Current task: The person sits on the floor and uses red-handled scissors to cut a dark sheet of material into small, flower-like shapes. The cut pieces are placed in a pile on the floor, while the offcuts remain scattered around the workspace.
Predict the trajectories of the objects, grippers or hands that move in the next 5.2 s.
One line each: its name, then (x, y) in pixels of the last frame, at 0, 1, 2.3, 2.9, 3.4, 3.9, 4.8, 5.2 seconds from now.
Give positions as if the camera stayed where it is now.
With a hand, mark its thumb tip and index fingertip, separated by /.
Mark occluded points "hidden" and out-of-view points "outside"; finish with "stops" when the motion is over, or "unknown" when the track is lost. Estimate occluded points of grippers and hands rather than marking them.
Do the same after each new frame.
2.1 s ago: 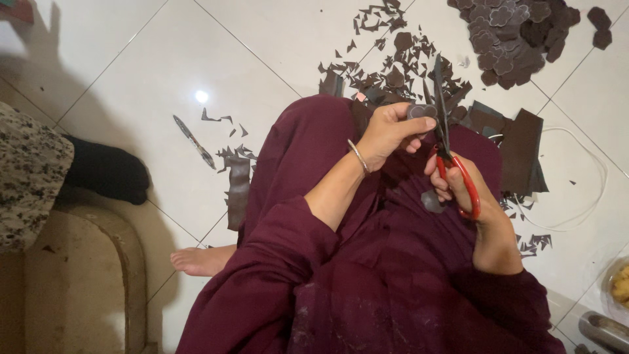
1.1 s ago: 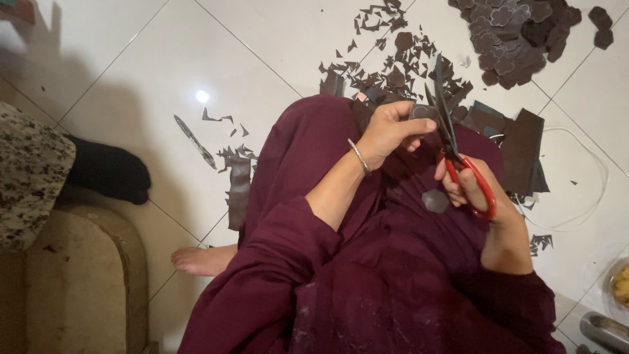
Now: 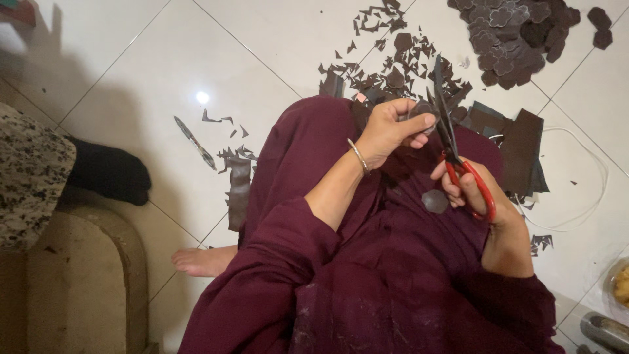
red-handled scissors: (452, 154) (456, 156) (453, 158) (448, 159) (448, 163) (441, 158) stops
dark brown flower cutout: (423, 114) (424, 114) (424, 120) (423, 124) (426, 132) (423, 114) stops
left hand: (430, 117)/(428, 117) (429, 117)/(428, 118) (430, 125)/(426, 126) (430, 130)/(427, 131) (433, 138)/(427, 140) (428, 124)/(429, 119) (429, 119)/(427, 120) (428, 118)/(426, 119)
right hand: (468, 174)/(438, 179) (477, 175)/(447, 182) (474, 175)/(447, 190) (475, 178)/(443, 192) (479, 184)/(440, 197) (456, 181)/(426, 185) (452, 178)/(423, 179) (455, 176)/(429, 180)

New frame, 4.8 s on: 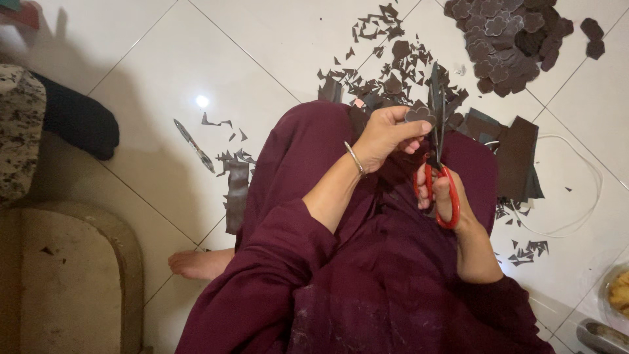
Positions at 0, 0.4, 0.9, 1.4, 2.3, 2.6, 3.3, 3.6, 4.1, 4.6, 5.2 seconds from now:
left hand: (426, 125)/(424, 126) (425, 124)/(423, 125) (423, 122)/(420, 124) (423, 126)/(419, 128) (426, 126)/(417, 130) (428, 126)/(420, 129) (430, 125)/(415, 134) (426, 121)/(421, 126) (420, 115)/(410, 118) stops
right hand: (448, 183)/(420, 184) (451, 182)/(426, 185) (449, 184)/(425, 186) (449, 185)/(427, 185) (448, 181)/(417, 180) (447, 180)/(416, 181) (442, 182)/(411, 179) (437, 179)/(410, 178) (434, 178)/(404, 174) (439, 175)/(407, 172) (438, 175)/(409, 170)

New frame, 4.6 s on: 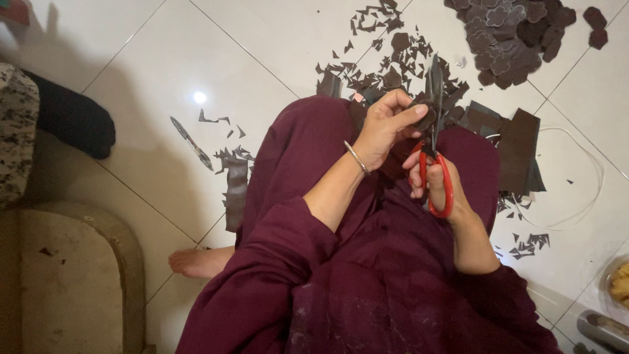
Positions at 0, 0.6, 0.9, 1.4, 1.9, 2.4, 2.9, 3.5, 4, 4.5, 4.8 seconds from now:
red-handled scissors: (430, 148) (432, 148) (433, 148) (433, 150) (438, 149) (437, 148) (439, 151) (449, 154) (445, 156) (439, 152) (436, 150)
dark brown flower cutout: (423, 110) (422, 111) (424, 113) (422, 112) (419, 107) (419, 111) (419, 113) (419, 119) (419, 123) (415, 119) (413, 117)
left hand: (420, 107)/(411, 111) (420, 108)/(413, 111) (422, 109)/(414, 110) (421, 109)/(416, 109) (423, 114)/(422, 105) (426, 118)/(422, 116) (426, 118)/(421, 121) (425, 123)/(418, 126) (425, 131)/(423, 130) (423, 123)/(416, 127) (423, 119)/(411, 125)
right hand: (440, 169)/(408, 167) (439, 170)/(409, 164) (444, 170)/(412, 170) (448, 170)/(422, 178) (427, 169)/(418, 157) (435, 169)/(417, 158) (447, 174)/(423, 169) (467, 183)/(450, 186) (453, 183)/(430, 176) (449, 174)/(430, 179) (445, 169)/(426, 177)

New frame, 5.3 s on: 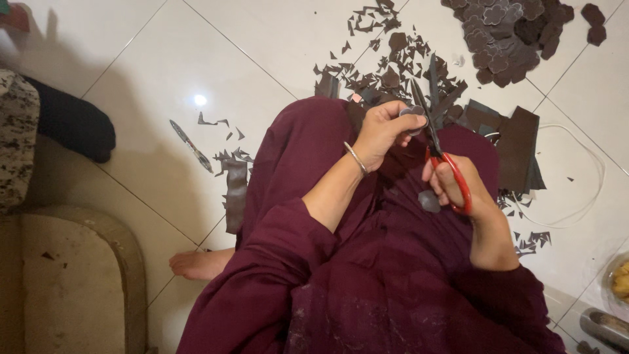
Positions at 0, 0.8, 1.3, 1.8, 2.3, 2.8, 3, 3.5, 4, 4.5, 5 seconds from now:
red-handled scissors: (434, 148) (481, 104) (599, 40) (517, 110) (508, 122) (488, 122) (480, 121) (486, 119) (485, 131) (490, 134) (491, 138)
dark brown flower cutout: (412, 116) (437, 123) hidden hidden hidden hidden hidden hidden hidden hidden hidden
dark brown flower cutout: (429, 202) (429, 202) (435, 201) (449, 151) (453, 125) (444, 133) (437, 120) (441, 132) (396, 100) (440, 148) (443, 151)
left hand: (421, 118)/(412, 123) (422, 124)/(426, 119) (433, 197)/(442, 173) (442, 155)/(435, 151) (431, 134)/(438, 131) (434, 134)/(437, 123) (422, 118)/(427, 108) (433, 133)/(435, 125) (394, 96)/(391, 87) (434, 148)/(434, 137) (414, 146)/(414, 143)
right hand: (444, 162)/(427, 178) (443, 128)/(451, 119) (545, 34)/(545, 33) (485, 121)/(483, 123) (464, 141)/(473, 134) (452, 139)/(461, 132) (452, 138)/(454, 132) (446, 140)/(455, 132) (485, 145)/(451, 144) (444, 150)/(453, 148) (450, 153)/(459, 147)

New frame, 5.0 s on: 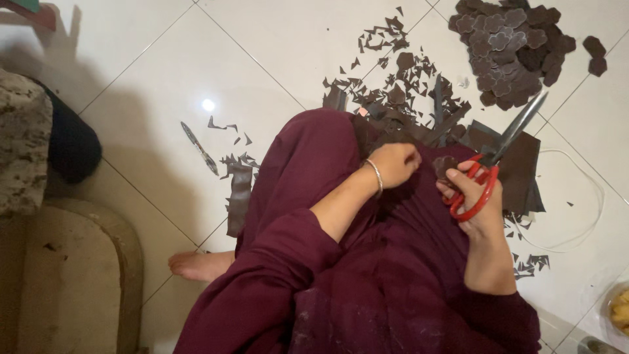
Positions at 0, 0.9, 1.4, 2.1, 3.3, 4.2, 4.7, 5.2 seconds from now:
red-handled scissors: (492, 158) (498, 123) (491, 121) (497, 142) (452, 180) (428, 172) stops
dark brown strip with flower outlines: (239, 200) (239, 200) (248, 181) (412, 116) (400, 128) stops
left hand: (417, 162)/(417, 159) (331, 116)/(337, 97) (266, 174)/(233, 156) (425, 160)/(424, 166) (408, 131)/(409, 106) (416, 135)/(415, 110) stops
right hand: (452, 171)/(461, 166) (464, 125)/(468, 124) (456, 122)/(460, 122) (451, 166)/(455, 163) (450, 190)/(428, 192) (432, 184)/(406, 183) (435, 185)/(407, 184) (437, 186)/(410, 186)

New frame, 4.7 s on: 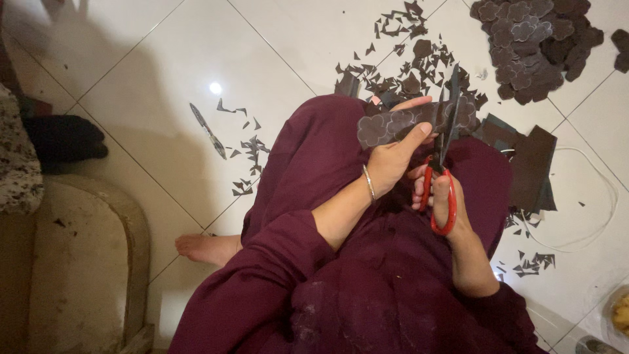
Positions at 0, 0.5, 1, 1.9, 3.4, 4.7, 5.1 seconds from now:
right hand: (446, 179)/(416, 176) (448, 180)/(419, 179) (449, 181)/(420, 182) (444, 181)/(416, 180) (459, 186)/(425, 191) (448, 180)/(418, 196) (448, 179)/(419, 197)

